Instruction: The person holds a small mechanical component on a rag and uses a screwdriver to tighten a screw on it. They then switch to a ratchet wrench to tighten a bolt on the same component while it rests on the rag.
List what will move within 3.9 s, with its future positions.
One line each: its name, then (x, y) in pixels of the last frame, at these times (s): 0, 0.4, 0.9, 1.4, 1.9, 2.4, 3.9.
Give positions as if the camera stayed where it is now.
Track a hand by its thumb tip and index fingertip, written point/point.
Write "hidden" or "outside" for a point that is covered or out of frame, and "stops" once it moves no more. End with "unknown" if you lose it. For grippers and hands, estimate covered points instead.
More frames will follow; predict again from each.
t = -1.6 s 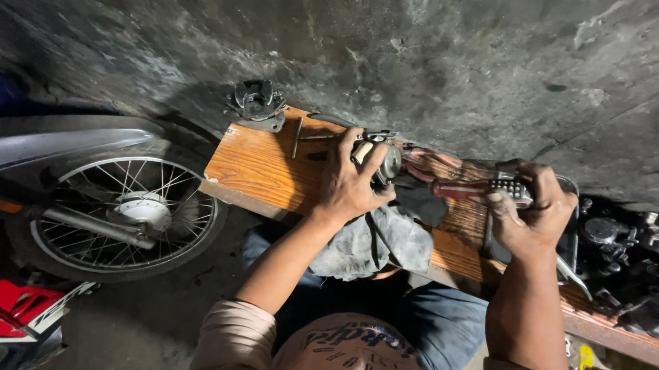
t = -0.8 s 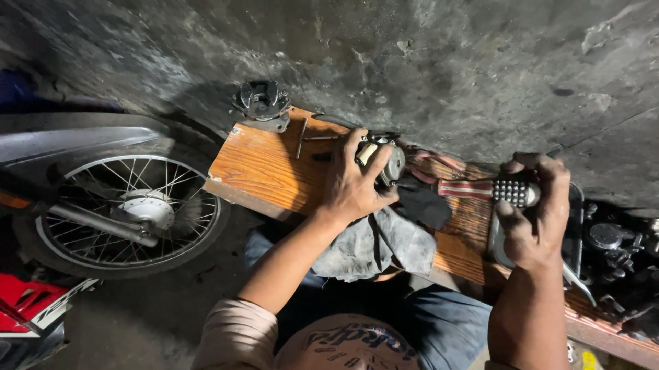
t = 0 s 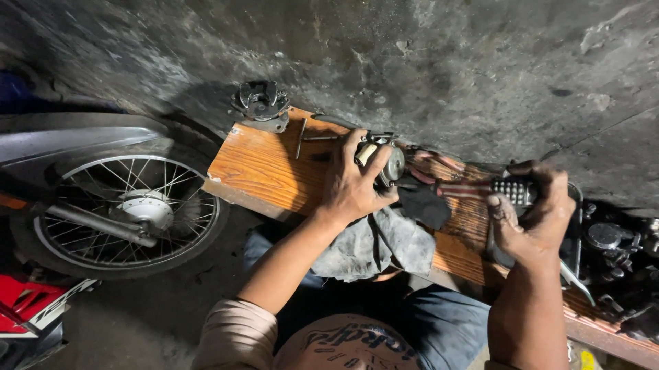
right hand: (495, 195)/(522, 170) (506, 207)/(525, 170) (503, 206)/(527, 170) (504, 207)/(529, 168) (498, 203)/(529, 166) (509, 200)/(522, 173) (487, 201)/(518, 174)

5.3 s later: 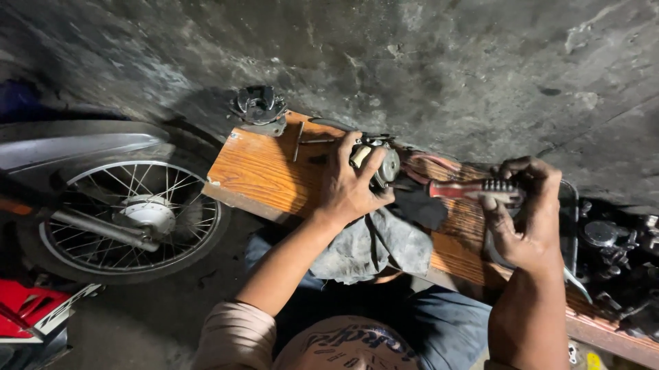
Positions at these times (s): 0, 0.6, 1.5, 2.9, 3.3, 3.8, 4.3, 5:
red and white handled screwdriver: (462, 190) (462, 191) (464, 192) (466, 193) (467, 193) (466, 197) (466, 196) (455, 179)
small metal carburetor: (375, 162) (375, 162) (376, 163) (376, 163) (376, 163) (376, 164) (376, 166) (360, 165)
left hand: (395, 187)/(384, 150) (394, 187)/(384, 149) (392, 186)/(384, 152) (395, 187)/(384, 151) (393, 187)/(384, 152) (392, 189)/(385, 152) (395, 193)/(384, 156) (382, 190)/(369, 165)
right hand: (494, 199)/(516, 170) (491, 190)/(510, 181) (487, 189)/(502, 179) (487, 197)/(510, 196) (486, 198)/(508, 195) (486, 196)/(511, 210) (486, 193)/(503, 199) (467, 192)/(497, 187)

